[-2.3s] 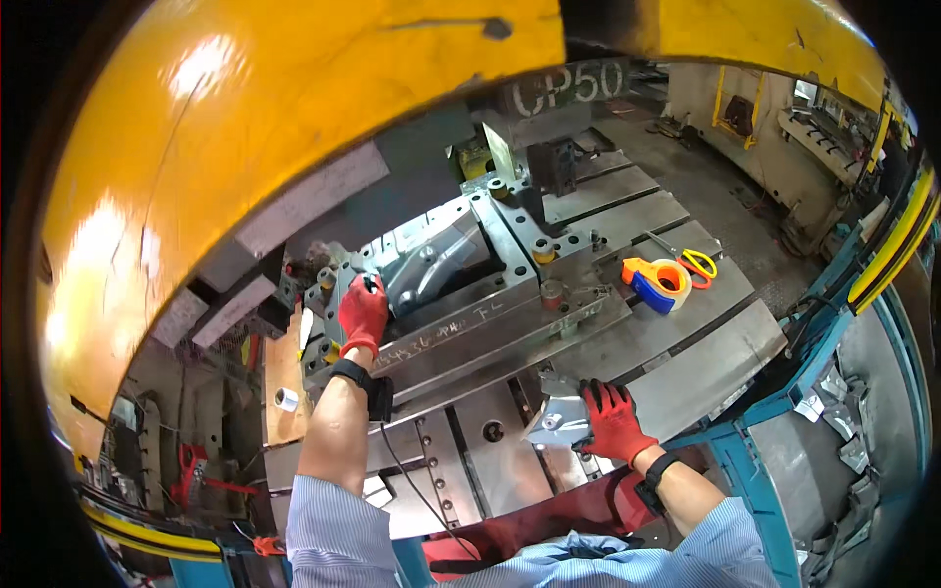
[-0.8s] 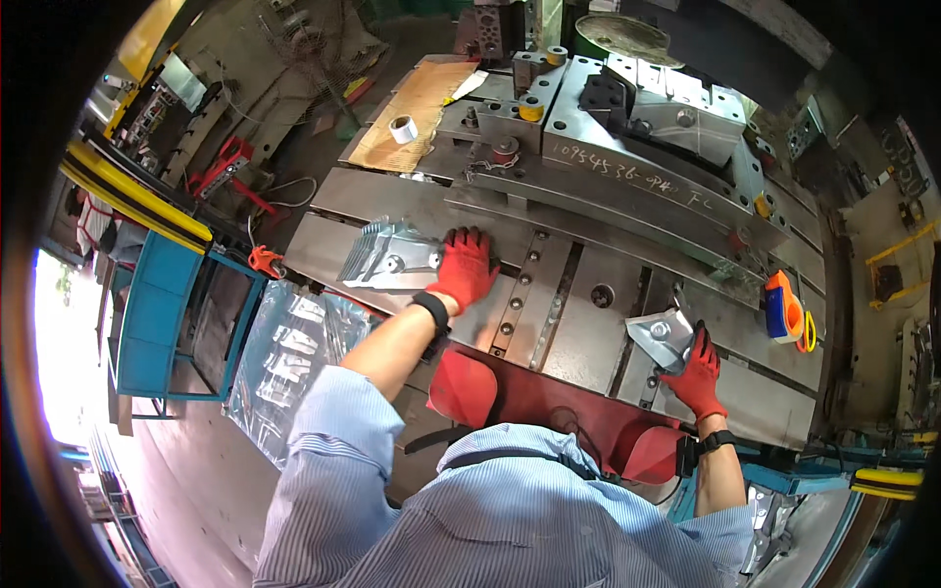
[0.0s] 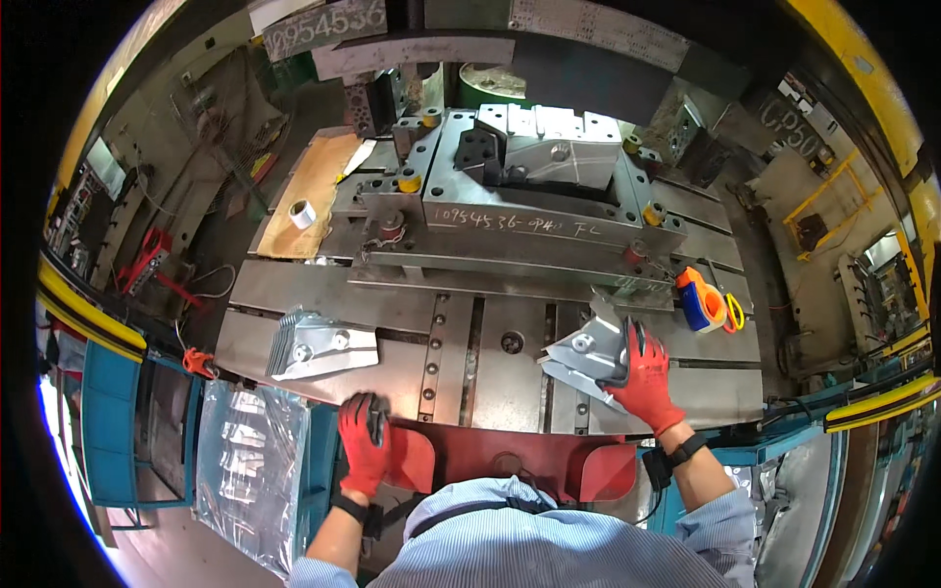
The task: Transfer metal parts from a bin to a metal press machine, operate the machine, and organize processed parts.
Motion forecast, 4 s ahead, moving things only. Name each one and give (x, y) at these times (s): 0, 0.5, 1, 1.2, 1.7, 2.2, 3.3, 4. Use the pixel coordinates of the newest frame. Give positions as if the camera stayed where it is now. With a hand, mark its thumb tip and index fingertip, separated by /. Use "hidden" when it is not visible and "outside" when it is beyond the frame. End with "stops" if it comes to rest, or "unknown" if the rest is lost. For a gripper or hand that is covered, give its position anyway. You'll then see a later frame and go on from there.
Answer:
stamped silver metal bracket: (597, 347) (550, 164) (536, 165) (550, 161) (550, 161) (550, 161) (550, 161) (559, 156)
left hand: (392, 423)/(375, 396) (399, 438)/(386, 422) (398, 441)/(385, 424) (379, 436)/(367, 425) (381, 453)/(386, 444) (372, 460)/(375, 448) (365, 435)/(364, 434) (473, 162)/(453, 165)
right hand: (608, 384)/(636, 323) (582, 205)/(583, 134) (558, 168)/(545, 133) (562, 208)/(569, 155) (661, 445)/(670, 433) (613, 476)/(609, 470) (635, 475)/(636, 470) (585, 405)/(624, 356)

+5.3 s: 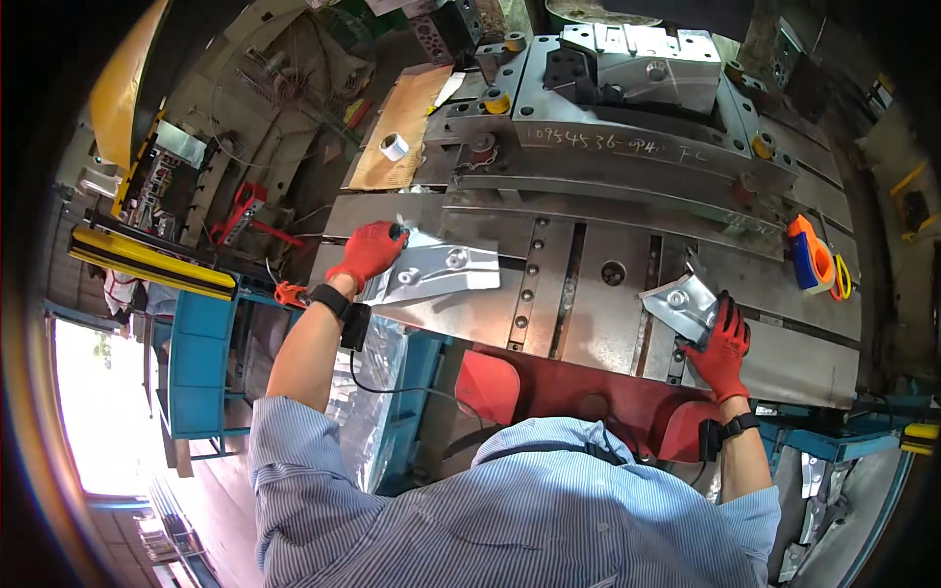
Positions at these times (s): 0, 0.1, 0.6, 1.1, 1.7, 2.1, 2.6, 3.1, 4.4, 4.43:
stamped silver metal bracket: (691, 307) (690, 307) (693, 309) (694, 310) (675, 142) (634, 92) (627, 96) (638, 84) hidden hidden
left hand: (413, 235)/(398, 234) (411, 239)/(395, 233) (517, 269)/(499, 239) (492, 277)/(478, 244) (488, 366)/(478, 345) (492, 365)/(483, 347) (479, 362)/(470, 347) (464, 376)/(470, 371) (459, 385)/(464, 378) (460, 386)/(464, 379)
right hand: (691, 348)/(734, 297) (692, 348)/(734, 296) (696, 351)/(734, 296) (700, 351)/(736, 299) (709, 191)/(724, 112) (669, 103)/(649, 47) (663, 111)/(662, 62) (760, 398)/(775, 388) (688, 433)/(701, 419) (689, 432)/(702, 418)

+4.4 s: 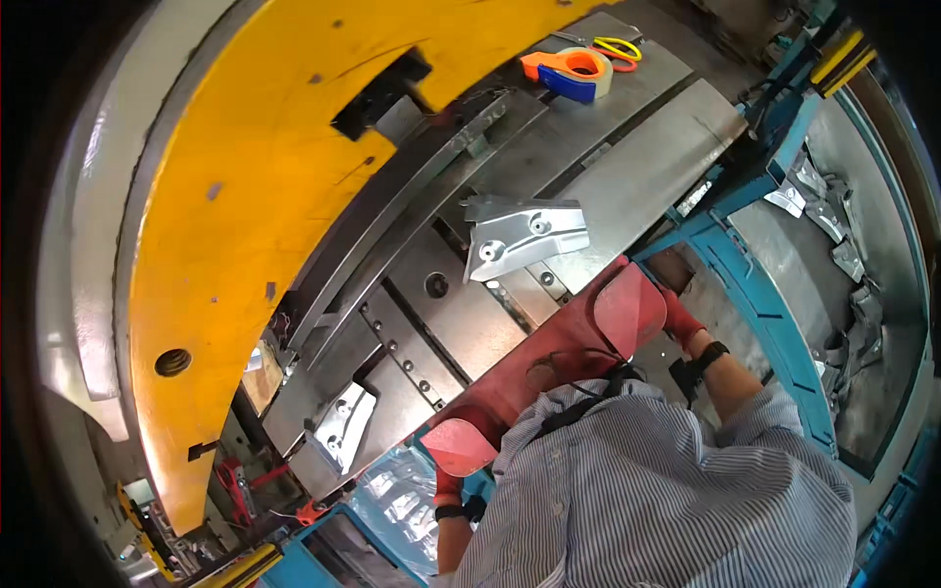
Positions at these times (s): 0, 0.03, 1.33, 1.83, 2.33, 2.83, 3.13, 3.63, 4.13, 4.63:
stamped silver metal bracket: hidden hidden (315, 142) (289, 214) (352, 414) (366, 407) (358, 419) (346, 426) (347, 417) (347, 417)
stamped silver metal bracket: (523, 235) (523, 235) (523, 235) (523, 235) (514, 242) (522, 236) (521, 238) (514, 238) (316, 187) (300, 163)
left hand: (463, 454)/(462, 445) (464, 454)/(463, 446) (266, 184)/(254, 203) (234, 263)/(228, 262) (314, 412)/(309, 418) (389, 348)/(356, 344) (391, 361)/(361, 354) (392, 387)/(356, 376) (453, 446)/(433, 446) (458, 437)/(440, 437)
right hand: (643, 305)/(643, 282) (642, 304)/(642, 282) (548, 274)/(532, 208) (548, 262)/(531, 191) (553, 260)/(526, 193) (563, 253)/(531, 189) (563, 252)/(529, 190) (560, 252)/(521, 187) (382, 178)/(308, 132) (318, 143)/(274, 140)

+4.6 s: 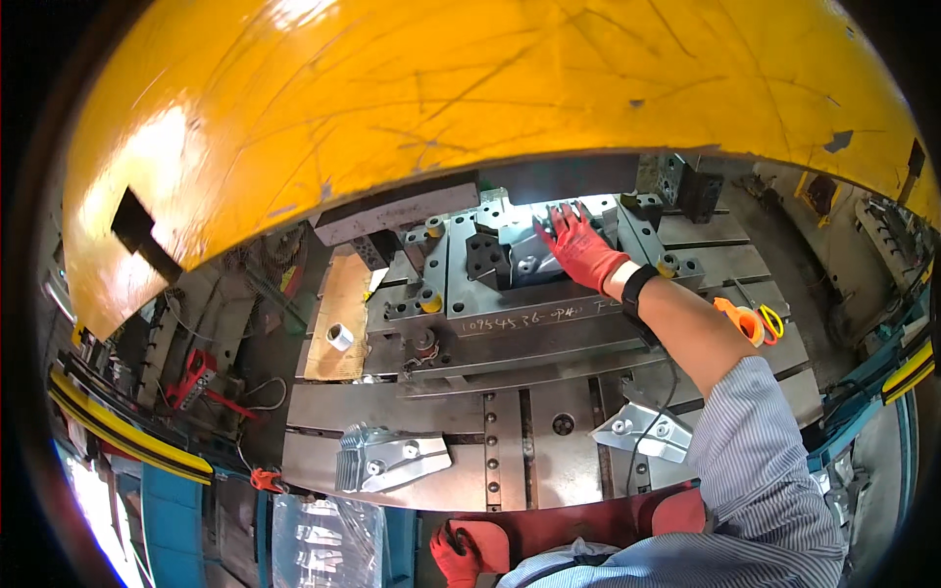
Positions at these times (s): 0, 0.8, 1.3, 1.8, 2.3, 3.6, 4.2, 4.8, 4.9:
stamped silver metal bracket: (550, 254) (561, 246) (561, 246) (561, 246) hidden (560, 238) (520, 296) (405, 453) (405, 454)
left hand: (465, 534)/(449, 523) (446, 529)/(448, 526) (447, 541)/(450, 533) (443, 539)/(446, 532) (444, 542)/(446, 533) (513, 244)/(493, 246) (460, 298)/(446, 289) (383, 430)/(368, 425) (384, 429)/(368, 423)
right hand: (568, 251)/(544, 216) (718, 412)/(736, 384) (690, 521)/(690, 508) (675, 515)/(684, 502) (680, 517)/(683, 504) (630, 457)/(659, 404) (633, 451)/(662, 397) stops

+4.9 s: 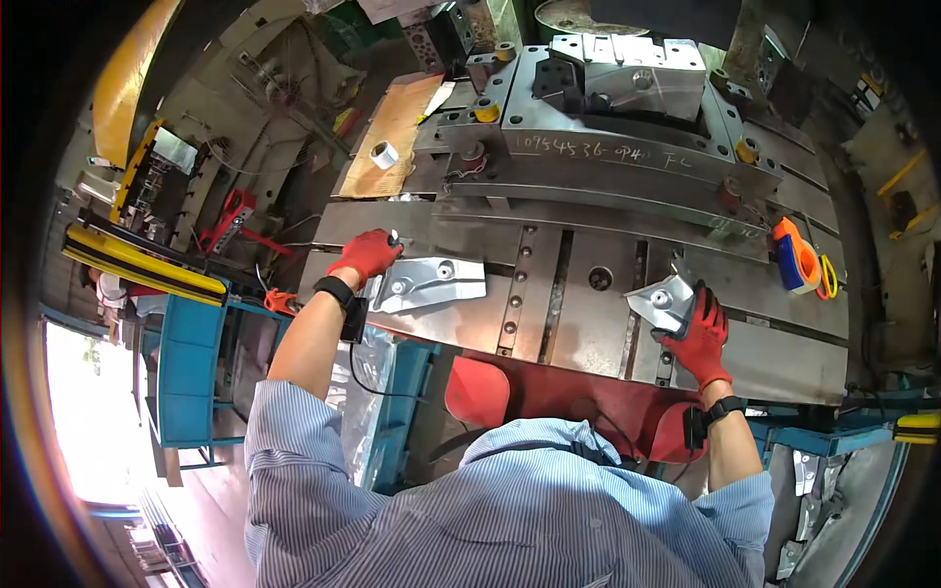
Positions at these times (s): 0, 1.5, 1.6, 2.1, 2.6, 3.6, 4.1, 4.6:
stamped silver metal bracket: (672, 306) (675, 262) (671, 215) (625, 90) (614, 97) (638, 84) (638, 84) hidden
left hand: (409, 248)/(394, 242) (483, 336)/(468, 298) (479, 356)/(466, 324) (481, 370)/(472, 350) (474, 373)/(463, 351) (444, 387)/(451, 383) (440, 391)/(445, 384) (440, 395)/(445, 385)
right hand: (668, 340)/(709, 285) (683, 307)/(712, 234) (686, 266)/(710, 185) (651, 120)/(632, 54) (633, 102)/(619, 65) (690, 439)/(696, 427) (679, 437)/(694, 422) (680, 434)/(692, 420)

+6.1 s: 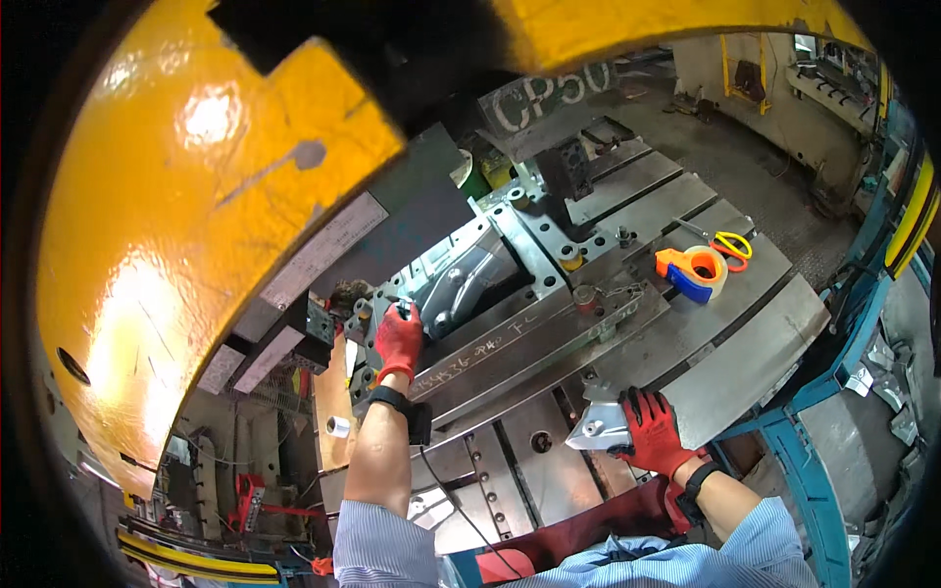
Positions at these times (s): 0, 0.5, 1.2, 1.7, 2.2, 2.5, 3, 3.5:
stamped silver metal bracket: (463, 279) (436, 359) (421, 509) (440, 507) (419, 516) (424, 515) (439, 509) (439, 509)
stamped silver metal bracket: (610, 425) (610, 425) (606, 425) (608, 426) (607, 429) (590, 429) (447, 306) (448, 305)
left hand: (419, 304)/(406, 309) (383, 380)/(375, 373) (395, 495)/(380, 489) (490, 466)/(458, 453) (471, 491)/(442, 471) (479, 516)/(449, 495) (492, 561)/(477, 558) (498, 562)/(486, 556)
right hand: (622, 456)/(633, 400) (624, 447)/(632, 391) (631, 444)/(632, 389) (640, 442)/(633, 387) (639, 446)/(635, 388) (624, 446)/(611, 385) (504, 317)/(459, 258) (473, 283)/(439, 269)

